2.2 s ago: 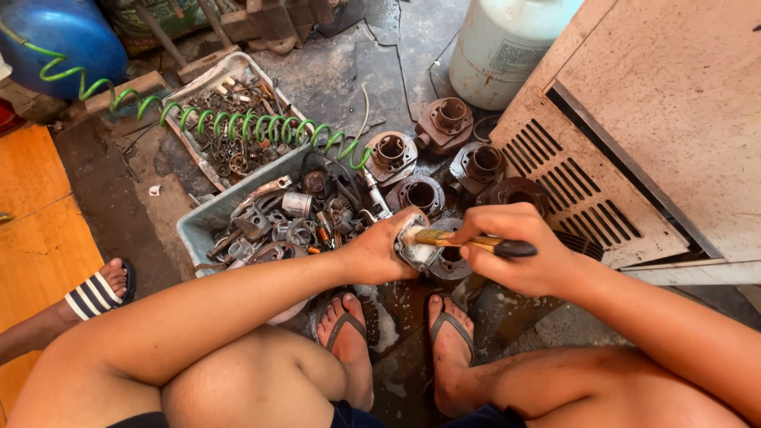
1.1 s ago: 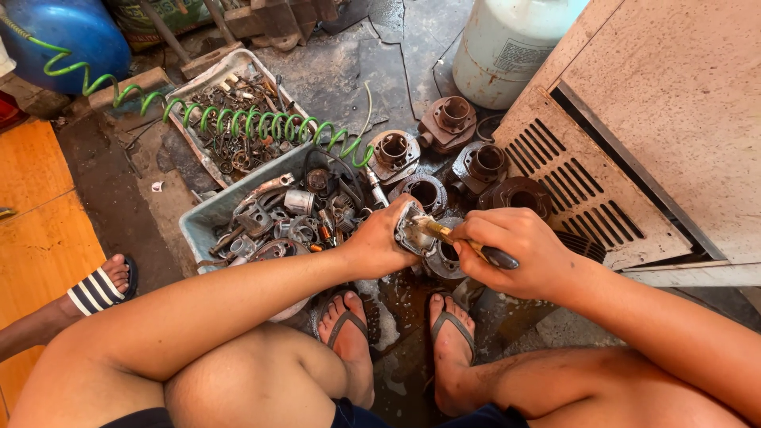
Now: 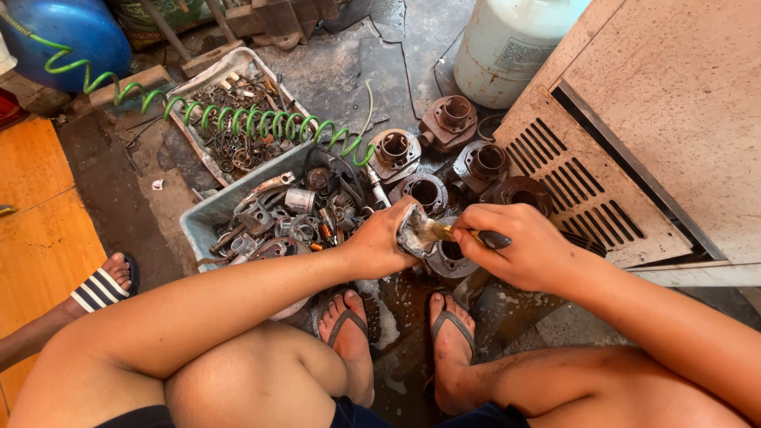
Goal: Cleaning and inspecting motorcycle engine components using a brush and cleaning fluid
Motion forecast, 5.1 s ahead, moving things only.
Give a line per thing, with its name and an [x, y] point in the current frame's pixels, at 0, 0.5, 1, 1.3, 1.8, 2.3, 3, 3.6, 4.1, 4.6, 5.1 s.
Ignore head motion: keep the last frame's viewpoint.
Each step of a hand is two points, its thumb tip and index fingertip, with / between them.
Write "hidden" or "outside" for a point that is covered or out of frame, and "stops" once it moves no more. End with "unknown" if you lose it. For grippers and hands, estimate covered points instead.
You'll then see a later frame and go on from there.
small metal carburetor bowl: [415, 232] [415, 231] [413, 225] [413, 229] [421, 239] [421, 247] [422, 242] [415, 234] stops
yellow paintbrush with black handle tip: [464, 234] [463, 239] [473, 244] [463, 246] [477, 229] [468, 240] [470, 237] [471, 248] stops
left hand: [419, 246]/[429, 211] [421, 251]/[428, 217] [417, 248]/[424, 213] [420, 253]/[427, 217] [423, 260]/[434, 225] [423, 268]/[438, 235] [423, 263]/[435, 230] [419, 253]/[432, 218] stops
right hand: [455, 229]/[464, 235] [452, 230]/[452, 244] [455, 234]/[451, 247] [447, 243]/[444, 252] [468, 212]/[467, 232] [454, 239]/[456, 243] [463, 240]/[459, 244] [454, 253]/[456, 260] [457, 248]/[455, 255] [456, 249]/[455, 255] [457, 255]/[456, 261]

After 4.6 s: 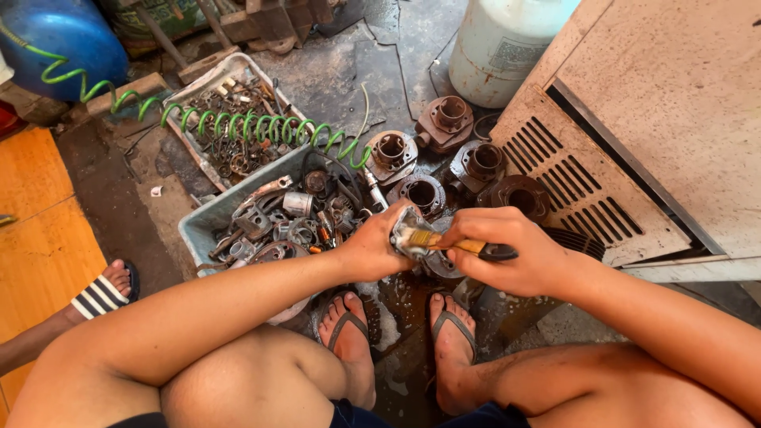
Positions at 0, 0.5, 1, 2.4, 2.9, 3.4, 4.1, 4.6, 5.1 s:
small metal carburetor bowl: [410, 233] [412, 237] [409, 225] [408, 233] [405, 231] [388, 207] [325, 196] [332, 206] [306, 196]
yellow paintbrush with black handle tip: [459, 244] [460, 249] [460, 243] [455, 248] [454, 245] [457, 196] [311, 175] [313, 198] [282, 187]
metal air blow gun with green coiled hose: [377, 197] [377, 197] [377, 197] [377, 197] [377, 197] [367, 208] [357, 218] [370, 188] [382, 212]
left hand: [416, 258]/[424, 221] [413, 253]/[429, 220] [415, 249]/[419, 213] [404, 252]/[416, 208] [401, 249]/[413, 203] [393, 239]/[390, 191] [339, 227]/[333, 182] [347, 227]/[333, 194] [317, 217]/[295, 183]
right hand: [449, 248]/[448, 255] [450, 254]/[449, 261] [455, 250]/[459, 257] [450, 260]/[463, 259] [447, 257]/[463, 259] [457, 205]/[451, 210] [376, 236]/[369, 212] [381, 221]/[362, 212] [395, 215]/[377, 204]

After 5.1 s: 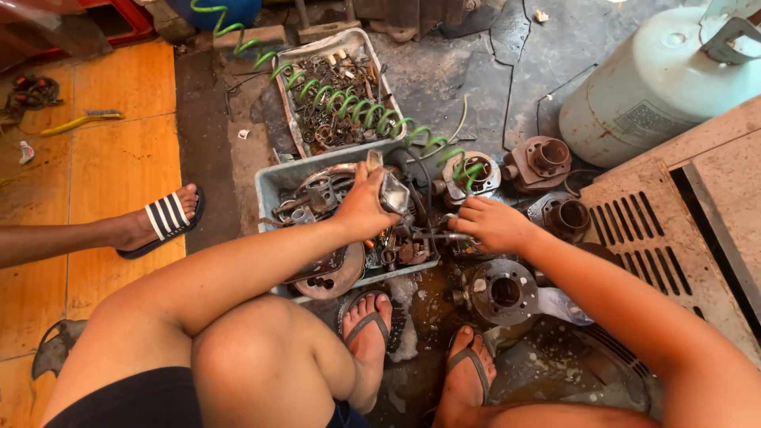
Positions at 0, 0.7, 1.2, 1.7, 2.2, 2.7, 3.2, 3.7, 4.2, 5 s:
small metal carburetor bowl: [395, 195] [436, 181] [471, 193] [472, 194] [447, 193] [457, 204] [452, 202] [458, 204] [448, 200] [458, 207]
yellow paintbrush with black handle tip: [376, 178] [411, 152] [453, 161] [458, 162] [435, 155] [451, 162] [441, 160] [459, 170] stops
metal air blow gun with green coiled hose: [458, 234] [544, 271] [560, 275] [520, 258] [513, 256] [511, 254] [516, 252] [511, 256] [509, 258] [518, 260]
left hand: [399, 220]/[388, 178] [445, 207]/[425, 159] [474, 222]/[458, 173] [469, 219]/[463, 169] [444, 210]/[439, 164] [450, 223]/[450, 173] [442, 220]/[438, 174] [447, 229]/[461, 181] [437, 219]/[454, 176] [450, 232]/[465, 181]
right hand: [466, 240]/[452, 223] [542, 309]/[517, 246] [553, 294]/[526, 256] [509, 258]/[501, 274] [499, 258]/[492, 272] [495, 259]/[494, 274] [501, 255]/[498, 272] [496, 267]/[497, 283] [494, 271]/[497, 287] [502, 270]/[498, 283]

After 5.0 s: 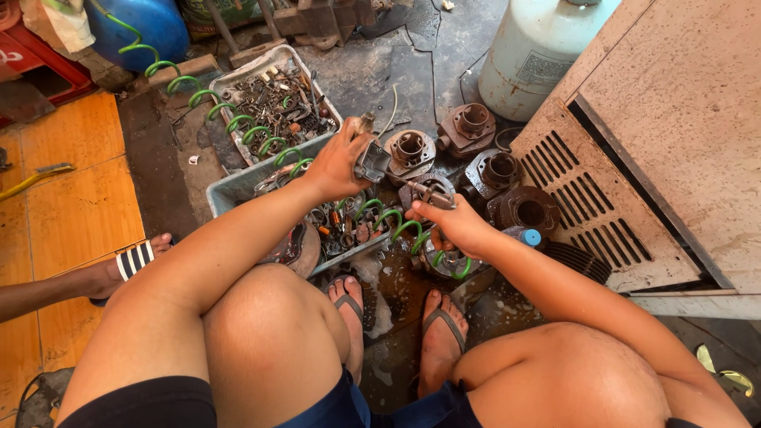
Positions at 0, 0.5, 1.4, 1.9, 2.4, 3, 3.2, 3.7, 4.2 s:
small metal carburetor bowl: [372, 163] [373, 187] [354, 191] [361, 196] stops
yellow paintbrush with black handle tip: [361, 130] [365, 152] [344, 159] [352, 165] [357, 168] [356, 166] [355, 166] [355, 164] [349, 162]
metal air blow gun with green coiled hose: [433, 197] [423, 208] [400, 211] [402, 214] [401, 215] [403, 216] [402, 216] [404, 211] [406, 206]
left hand: [370, 186]/[373, 139] [369, 207]/[382, 169] [355, 213]/[358, 174] [357, 221]/[365, 178] [359, 221]/[366, 178] [354, 216]/[361, 174] [352, 218]/[363, 174] [357, 219]/[363, 172] [355, 217]/[357, 171]
right hand: [413, 203]/[415, 218] [410, 214]/[417, 225] [385, 214]/[398, 220] [388, 220]/[403, 228] [388, 222]/[404, 232] [389, 223]/[406, 236] [389, 222]/[405, 235] [389, 216]/[407, 229] [389, 208]/[407, 223]

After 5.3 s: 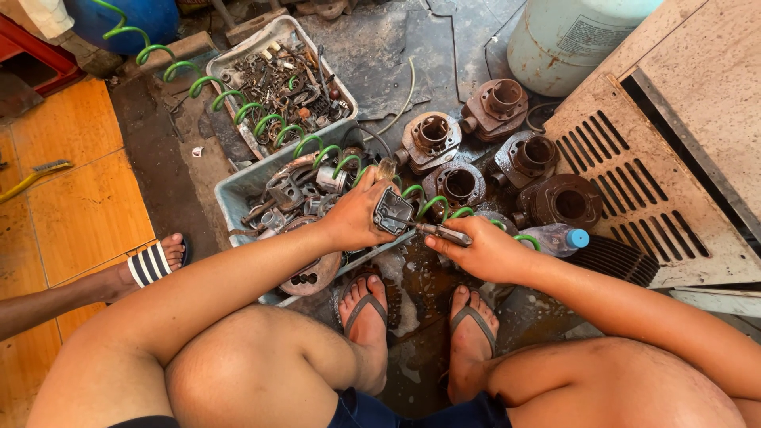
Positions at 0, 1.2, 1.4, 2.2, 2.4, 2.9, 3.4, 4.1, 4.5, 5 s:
small metal carburetor bowl: [392, 213] [391, 211] [390, 211] [391, 219] [391, 219] [390, 219] [389, 218] [387, 218] [389, 218] [376, 209]
yellow paintbrush with black handle tip: [385, 174] [380, 174] [380, 174] [390, 181] [391, 182] [395, 184] [393, 182] [388, 178] [390, 181] [367, 174]
left hand: [394, 236]/[399, 192] [398, 239]/[394, 195] [396, 236]/[394, 190] [387, 240]/[391, 193] [385, 240]/[392, 195] [381, 233]/[394, 195] [382, 233]/[390, 193] [384, 238]/[390, 191] [383, 239]/[392, 193] [377, 230]/[373, 190]

